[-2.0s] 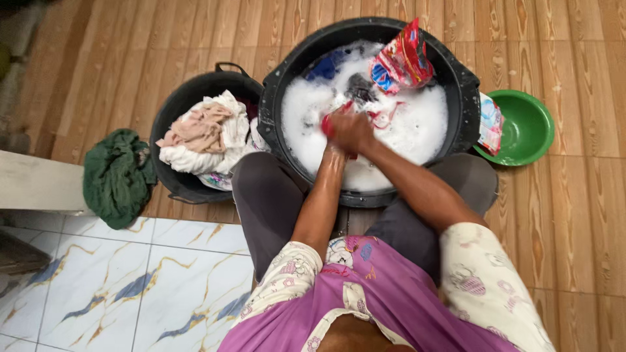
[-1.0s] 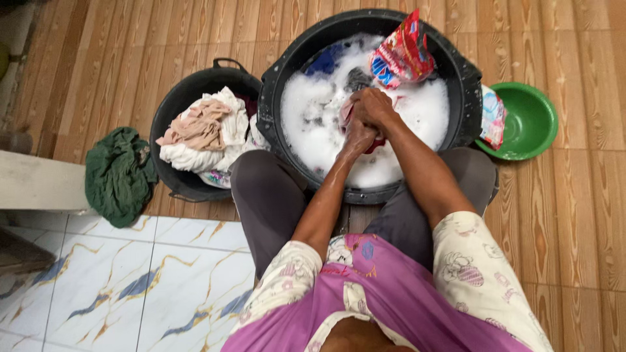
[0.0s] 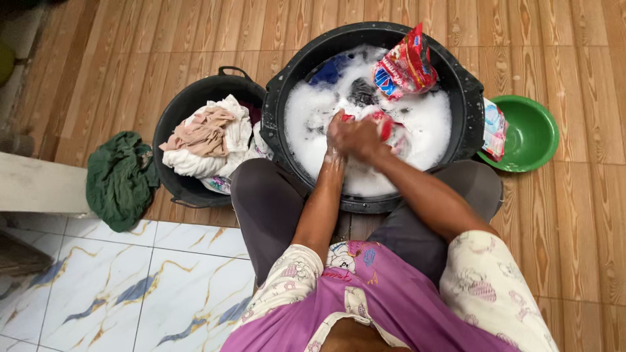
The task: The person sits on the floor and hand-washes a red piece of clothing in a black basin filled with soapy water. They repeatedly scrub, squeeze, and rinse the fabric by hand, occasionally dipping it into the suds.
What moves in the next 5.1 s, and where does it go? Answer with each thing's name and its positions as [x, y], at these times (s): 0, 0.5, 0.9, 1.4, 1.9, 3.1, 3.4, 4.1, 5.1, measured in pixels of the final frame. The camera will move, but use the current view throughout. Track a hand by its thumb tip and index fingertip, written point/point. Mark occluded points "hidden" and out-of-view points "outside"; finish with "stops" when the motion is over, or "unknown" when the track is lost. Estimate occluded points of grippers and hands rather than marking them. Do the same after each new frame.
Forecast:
red garment: [379, 127] [358, 141] [366, 144] [357, 153] [364, 134] [367, 142] [368, 142] [372, 144] [375, 150]
left hand: [333, 110]/[355, 112] [332, 100]/[355, 101] [341, 96]/[363, 100] [340, 113]/[350, 115] [333, 104]/[335, 113] [339, 109]/[343, 115] [338, 108]/[343, 113] [347, 104]/[352, 108] [361, 109]/[365, 118]
right hand: [337, 120]/[350, 122] [340, 116]/[348, 93] [352, 130]/[343, 119] [331, 160]/[333, 153] [356, 100]/[360, 95] [340, 113]/[353, 108] [341, 114]/[353, 112] [340, 120]/[349, 106] [358, 134]/[357, 123]

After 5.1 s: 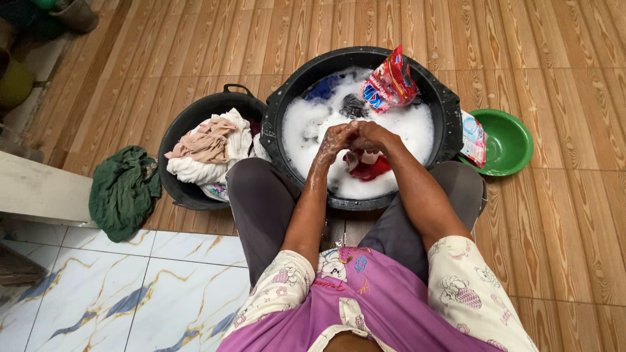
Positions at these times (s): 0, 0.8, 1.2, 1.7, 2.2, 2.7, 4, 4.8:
red garment: [366, 161] [371, 161] [371, 160] [369, 157] [367, 159] [368, 160] [363, 147] [365, 148]
left hand: [354, 123]/[358, 133] [342, 124]/[377, 130] [347, 122]/[373, 125] [341, 117]/[357, 121] [340, 127]/[354, 125] [344, 129]/[354, 127] [346, 119]/[355, 124] [364, 109]/[372, 122]
right hand: [351, 146]/[350, 137] [354, 131]/[361, 124] [358, 133]/[358, 126] [342, 131]/[352, 127] [343, 142]/[353, 135] [343, 146]/[352, 138] [325, 163]/[334, 157] [361, 96]/[368, 93]

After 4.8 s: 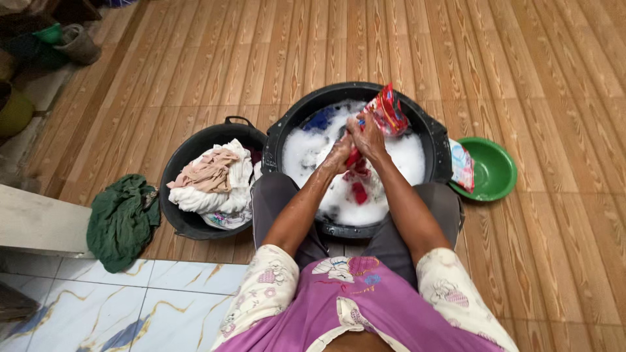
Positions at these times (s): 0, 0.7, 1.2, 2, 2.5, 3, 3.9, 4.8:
red garment: [357, 168] [358, 178] [358, 160] [349, 179] [361, 183] [359, 182] [361, 173] [353, 174]
left hand: [355, 133]/[362, 144] [343, 131]/[366, 146] [355, 151]/[362, 151] [354, 161]/[362, 164] [346, 152]/[354, 155] [345, 153]/[354, 154] [344, 143]/[353, 146] [337, 144]/[339, 152]
right hand: [352, 120]/[358, 117] [353, 140]/[353, 135] [359, 144]/[362, 143] [345, 158]/[349, 139] [335, 171]/[335, 154] [334, 166]/[343, 165] [355, 148]/[353, 140] [331, 161]/[334, 161]

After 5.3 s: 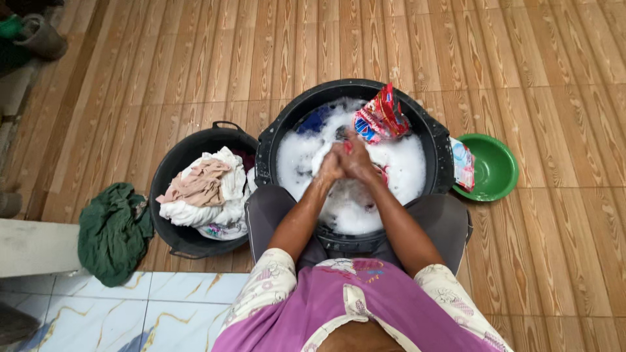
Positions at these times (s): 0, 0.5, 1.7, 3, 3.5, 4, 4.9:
red garment: [362, 166] [364, 168] [357, 165] [358, 154] [358, 157] [363, 157] [365, 169]
left hand: [344, 141]/[348, 143] [346, 136]/[367, 142] [350, 137]/[366, 133] [323, 125]/[339, 117] [325, 127]/[341, 120] [325, 128]/[340, 122] [350, 138]/[369, 146]
right hand: [342, 142]/[352, 132] [331, 167]/[336, 166] [349, 138]/[356, 146] unknown

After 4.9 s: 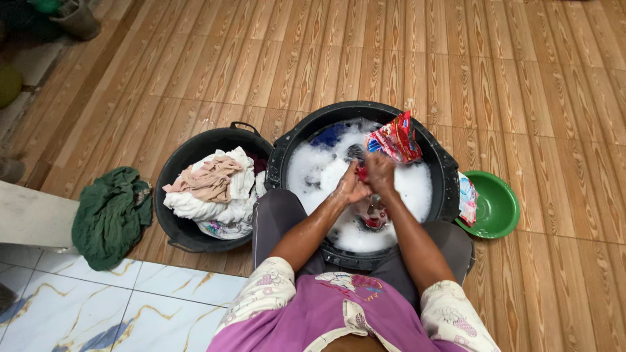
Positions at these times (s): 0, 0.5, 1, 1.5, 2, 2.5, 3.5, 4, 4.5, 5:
red garment: [367, 191] [365, 196] [363, 199] [373, 194] [362, 192] [359, 182] [359, 210] [356, 199] [364, 211] [363, 211]
left hand: [357, 160]/[373, 170] [358, 163]/[371, 179] [347, 152]/[370, 164] [363, 164]/[364, 175] [345, 159]/[368, 171] [344, 156]/[365, 166] [351, 155]/[365, 163] [345, 154]/[358, 160] [358, 158]/[371, 179] [358, 159]/[383, 179]
right hand: [367, 155]/[365, 166] [361, 162]/[361, 165] [349, 176]/[359, 159] [372, 170]/[368, 163] [327, 201]/[334, 205] [346, 176]/[351, 167] [340, 181]/[344, 172] [359, 171]/[362, 163] [357, 182]/[357, 156] [367, 158]/[369, 167]

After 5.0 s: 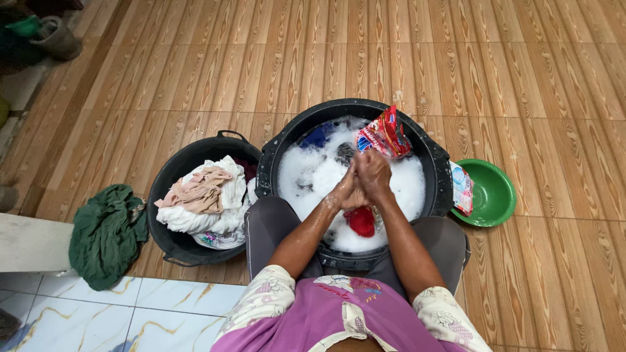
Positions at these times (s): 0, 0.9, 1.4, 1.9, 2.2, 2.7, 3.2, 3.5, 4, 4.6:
left hand: [349, 160]/[376, 177] [354, 165]/[370, 162] [353, 162]/[369, 161] [355, 162]/[365, 163] [344, 160]/[356, 157] [338, 159]/[355, 156] [355, 166]/[368, 169] [347, 163]/[360, 162] [356, 177]/[361, 176] [361, 169]/[366, 171]
right hand: [358, 158]/[362, 166] [362, 150]/[366, 159] [360, 153]/[362, 167] [362, 151]/[363, 158] [336, 176]/[340, 180] [334, 172]/[345, 163] [363, 146]/[363, 159] [334, 176]/[339, 183] [363, 160]/[359, 154] [343, 189]/[338, 183]

